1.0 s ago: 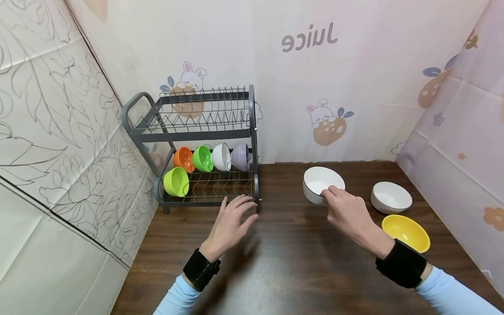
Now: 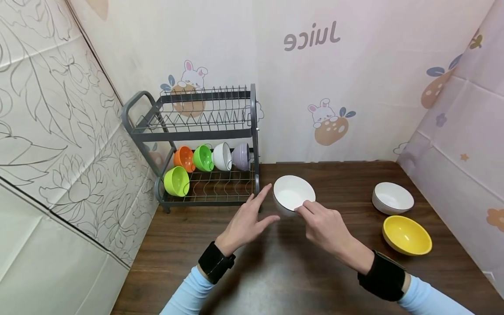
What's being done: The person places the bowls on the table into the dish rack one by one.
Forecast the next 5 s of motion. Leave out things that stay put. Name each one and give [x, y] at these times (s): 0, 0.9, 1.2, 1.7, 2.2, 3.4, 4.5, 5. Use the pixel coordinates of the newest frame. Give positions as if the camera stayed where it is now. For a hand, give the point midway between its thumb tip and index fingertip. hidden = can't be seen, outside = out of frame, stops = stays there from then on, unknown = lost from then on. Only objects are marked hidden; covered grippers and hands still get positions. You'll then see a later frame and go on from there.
white bowl with dark rim: [294, 194] [280, 199] [276, 196] [238, 193] [209, 182] [193, 179] [200, 179] [200, 179]
left hand: [283, 202] [283, 204] [278, 205] [242, 204] [216, 194] [202, 186] [207, 188] [207, 188]
right hand: [308, 215] [297, 222] [291, 220] [300, 212] [303, 212] [307, 214] [310, 210] [310, 211]

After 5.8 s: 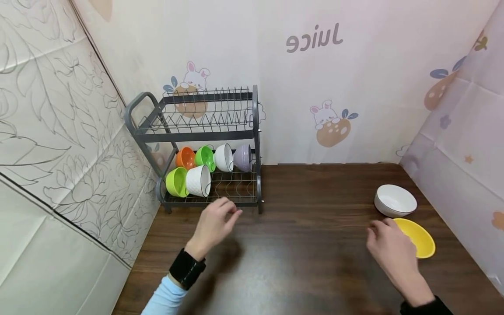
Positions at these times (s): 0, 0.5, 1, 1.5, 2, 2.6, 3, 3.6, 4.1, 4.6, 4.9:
yellow bowl: [414, 237] [409, 237] [408, 235] [406, 232] [394, 219] [372, 208] [355, 202] [333, 198] [316, 198] [297, 200] [290, 202]
left hand: [245, 213] [255, 226] [256, 226] [256, 226] [255, 227] [262, 226] [263, 225] [263, 224] [268, 219] [278, 214] [281, 210]
right hand: [379, 230] [412, 256] [412, 254] [417, 253] [405, 241] [381, 228] [363, 223] [342, 219] [327, 219] [309, 224] [302, 226]

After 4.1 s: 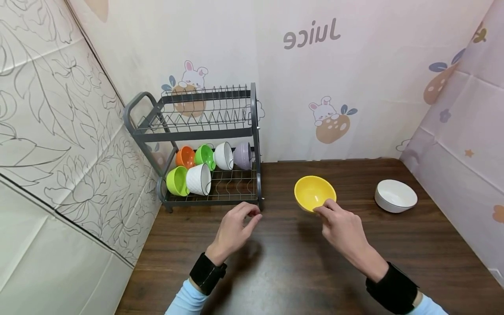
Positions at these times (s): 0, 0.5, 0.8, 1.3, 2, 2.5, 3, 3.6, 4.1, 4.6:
yellow bowl: [315, 194] [297, 197] [290, 198] [283, 202] [261, 199] [234, 187] [227, 179] [221, 173] [222, 177] [224, 180]
left hand: [268, 216] [278, 211] [281, 207] [283, 209] [267, 206] [243, 194] [235, 185] [231, 179] [231, 181] [233, 183]
right hand: [327, 216] [309, 220] [302, 223] [294, 226] [295, 221] [308, 219] stops

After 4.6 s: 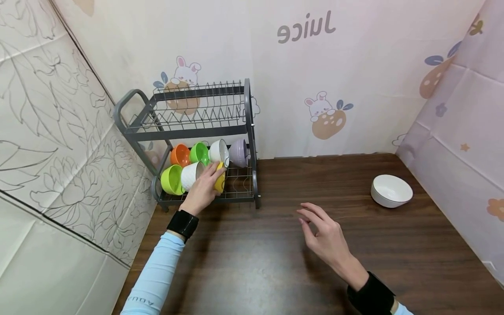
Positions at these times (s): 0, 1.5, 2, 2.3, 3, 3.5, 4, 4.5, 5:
white bowl with dark rim: [391, 191] [391, 191] [391, 191] [391, 191] [390, 189] [390, 189] [387, 188] [373, 183] [360, 180]
left hand: [229, 181] [244, 192] [261, 225] stops
right hand: [308, 219] [310, 223] [305, 229] [341, 205] [395, 203] [393, 201] [391, 199] [379, 195] [367, 194]

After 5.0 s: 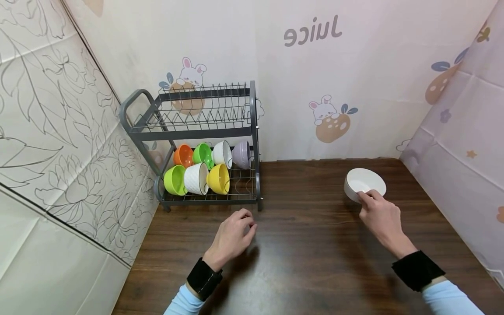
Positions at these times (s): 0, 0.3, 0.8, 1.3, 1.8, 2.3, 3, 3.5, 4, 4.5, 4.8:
white bowl with dark rim: [365, 185] [357, 184] [348, 184] [331, 187] [315, 190] [303, 192] [287, 200] [280, 204] [263, 198] [248, 194] [243, 190]
left hand: [263, 229] [263, 229] [265, 229] [272, 222] [276, 213] [282, 209] [286, 206] [284, 211] [268, 205] [253, 202] [250, 198]
right hand: [371, 199] [364, 199] [356, 201] [342, 205] [326, 208] [315, 213] [301, 221] [293, 226] [299, 216] [302, 214] [304, 214]

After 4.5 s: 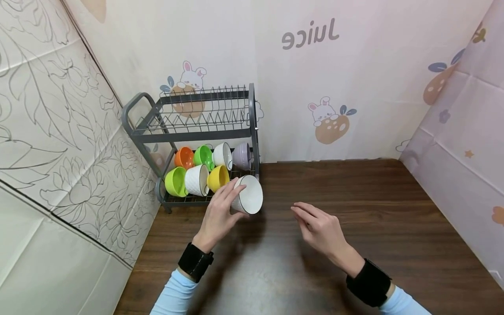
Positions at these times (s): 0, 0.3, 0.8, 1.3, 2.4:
white bowl with dark rim: [247, 194] [242, 190] [239, 182] [239, 177] [243, 179]
left hand: [253, 202] [249, 198] [247, 190] [249, 183] [253, 182]

